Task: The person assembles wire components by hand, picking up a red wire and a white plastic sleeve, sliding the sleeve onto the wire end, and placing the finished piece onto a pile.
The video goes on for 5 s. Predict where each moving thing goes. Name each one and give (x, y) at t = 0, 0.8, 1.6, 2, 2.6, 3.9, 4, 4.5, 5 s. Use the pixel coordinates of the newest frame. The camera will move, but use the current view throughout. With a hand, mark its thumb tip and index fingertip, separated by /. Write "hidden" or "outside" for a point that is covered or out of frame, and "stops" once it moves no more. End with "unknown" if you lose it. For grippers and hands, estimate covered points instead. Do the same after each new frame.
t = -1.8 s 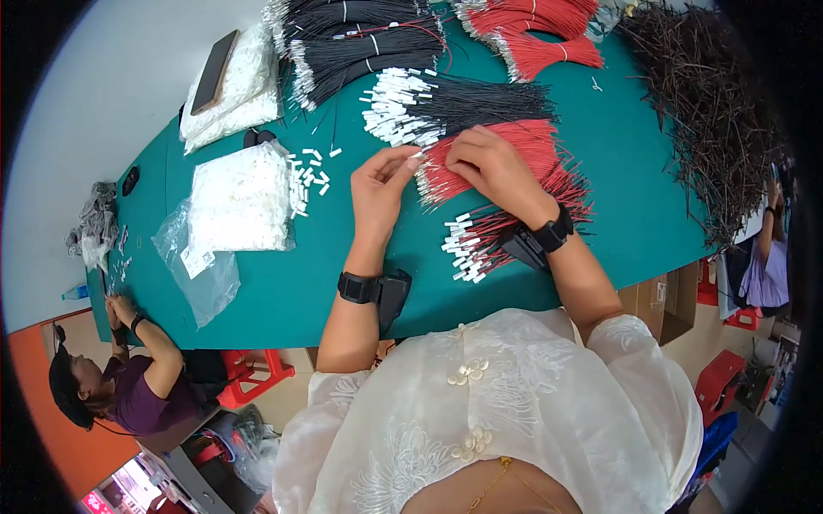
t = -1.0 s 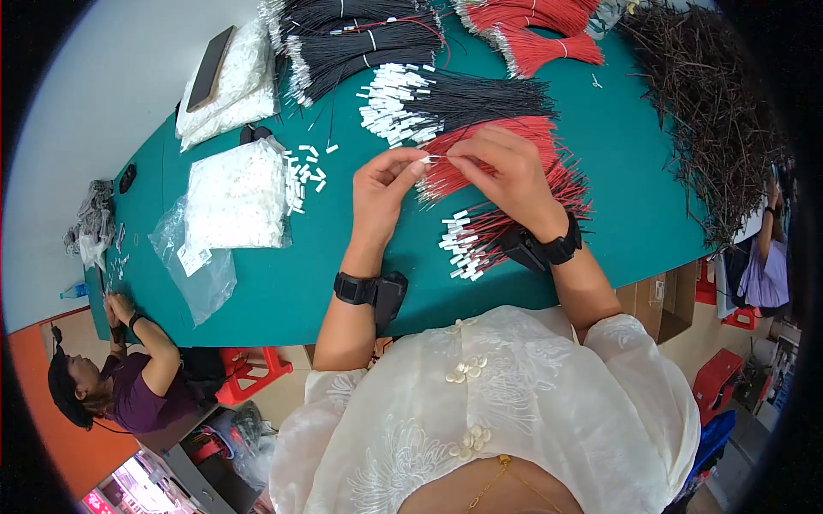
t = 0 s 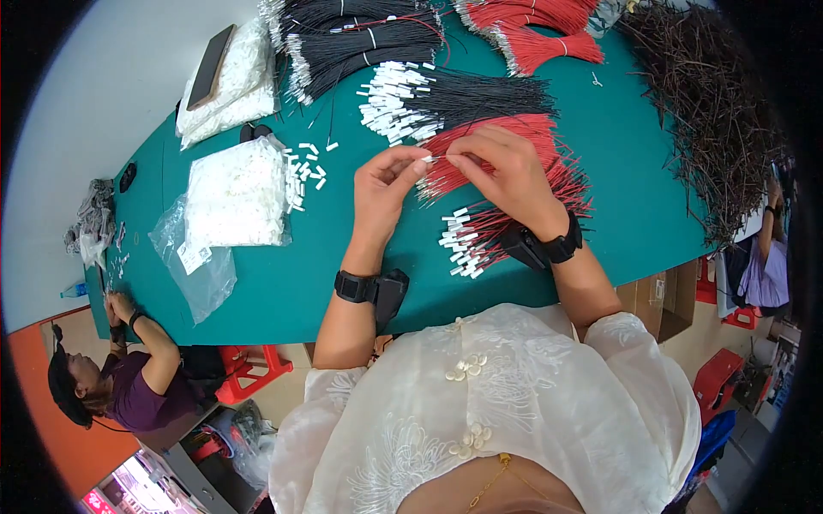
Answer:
white connector sleeve with black wire: (427, 158) (430, 162) (436, 166) (394, 157) hidden hidden hidden hidden hidden
left hand: (422, 163)/(425, 153) (427, 167)/(430, 157) (433, 169)/(436, 158) (398, 159)/(398, 149) (429, 165)/(425, 156) (426, 157)/(424, 151) (428, 159)/(425, 152) (430, 163)/(429, 157) (433, 164)/(432, 157)
right hand: (454, 159)/(456, 150) (458, 165)/(457, 155) (454, 167)/(454, 159) (450, 157)/(447, 143) (481, 172)/(483, 159) (462, 157)/(463, 145) (463, 157)/(463, 148) stops

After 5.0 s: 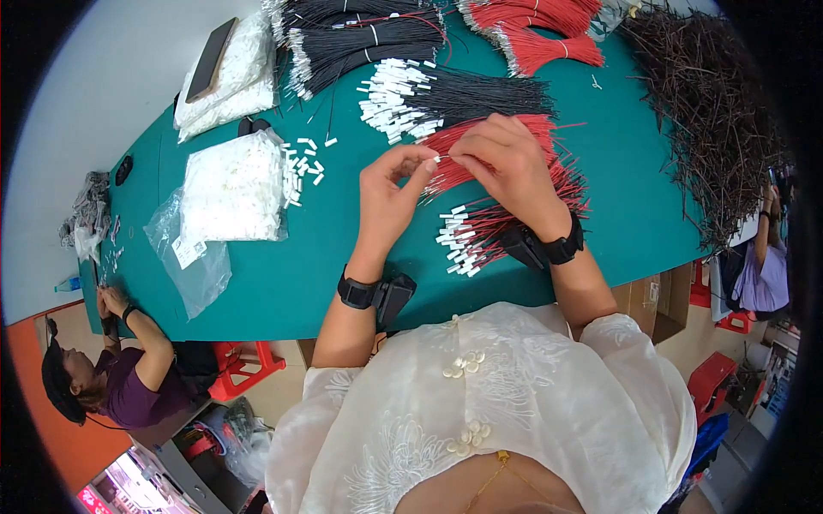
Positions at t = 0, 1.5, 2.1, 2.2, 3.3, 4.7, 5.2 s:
left hand: (433, 162)/(432, 155) (439, 169)/(438, 163) (426, 164)/(419, 158) (401, 145)/(394, 140) (408, 152)/(412, 143) (416, 157)/(419, 145) (420, 159)/(421, 147)
right hand: (462, 160)/(459, 150) (455, 167)/(460, 159) (478, 178)/(486, 169) (465, 174)/(468, 163) (457, 153)/(453, 140) (461, 152)/(464, 146) (461, 153)/(464, 147)

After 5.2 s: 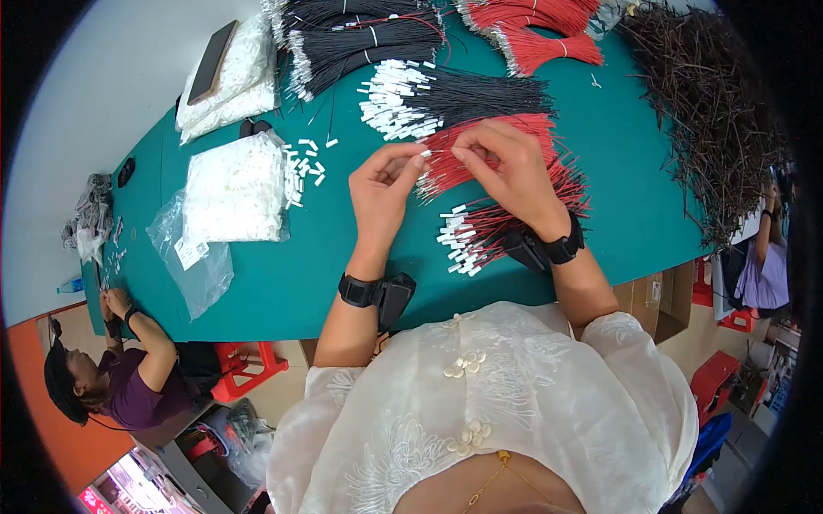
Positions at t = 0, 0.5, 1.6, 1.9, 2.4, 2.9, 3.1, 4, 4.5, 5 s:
white connector sleeve with black wire: (426, 153) (433, 159) (433, 159) (434, 163) (390, 147) (467, 202) stops
white connector sleeve with black wire: hidden hidden hidden hidden hidden hidden hidden hidden (402, 144) (420, 156)
left hand: (420, 158)/(421, 147) (426, 163)/(428, 151) (427, 162)/(430, 153) (430, 165)/(433, 157) (387, 152)/(386, 144) (412, 150)/(407, 125) (410, 153)/(400, 122) (410, 148)/(402, 129) (405, 151)/(398, 142) (420, 157)/(420, 160)
right hand: (460, 152)/(463, 146) (455, 159)/(457, 150) (451, 159)/(451, 152) (450, 158)/(449, 151) (482, 150)/(478, 137) (478, 148)/(472, 117) (468, 137)/(463, 94) (471, 153)/(461, 134) (459, 169)/(454, 156) (457, 161)/(454, 149)

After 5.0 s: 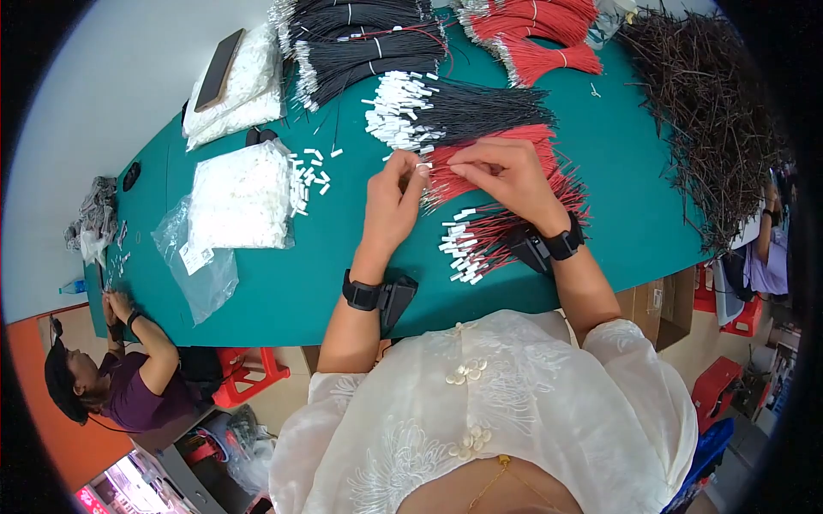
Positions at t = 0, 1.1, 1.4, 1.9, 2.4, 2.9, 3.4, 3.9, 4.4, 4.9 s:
white connector sleeve with black wire: (423, 166) (429, 169) (429, 170) (434, 174) (438, 175) (438, 175) (439, 177) (459, 215) hidden hidden
left hand: (423, 167)/(423, 170) (421, 165)/(432, 170) (421, 165)/(434, 174) (425, 168)/(437, 176) (432, 173)/(440, 177) (433, 171)/(444, 180) (431, 171)/(439, 175) (410, 164)/(405, 160) (402, 159)/(402, 155) (416, 164)/(419, 155)
right hand: (459, 171)/(456, 159) (465, 166)/(464, 158) (463, 170)/(461, 163) (459, 174)/(458, 166) (456, 175)/(456, 168) (453, 177)/(454, 170) (461, 173)/(463, 165) (492, 198)/(495, 189) (455, 179)/(457, 172) (465, 173)/(462, 165)

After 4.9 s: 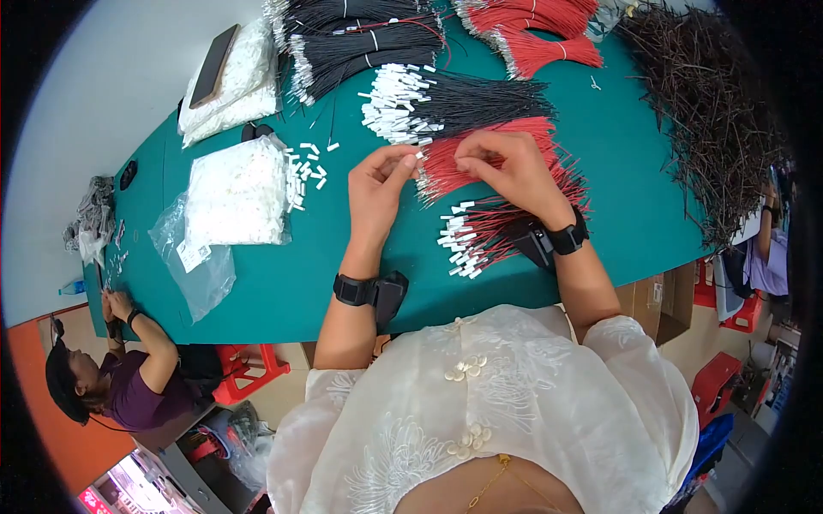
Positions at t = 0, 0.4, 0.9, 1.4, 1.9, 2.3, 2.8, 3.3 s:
white connector sleeve with black wire: (419, 154) (434, 164) (437, 170) (438, 167) (436, 165) (440, 168) (442, 170) (444, 175)
left hand: (413, 156)/(416, 148) (428, 164)/(430, 158) (433, 170)/(433, 165) (432, 168)/(432, 161) (429, 165)/(431, 156) (431, 169)/(432, 161) (436, 172)/(436, 167) (439, 174)/(439, 169)

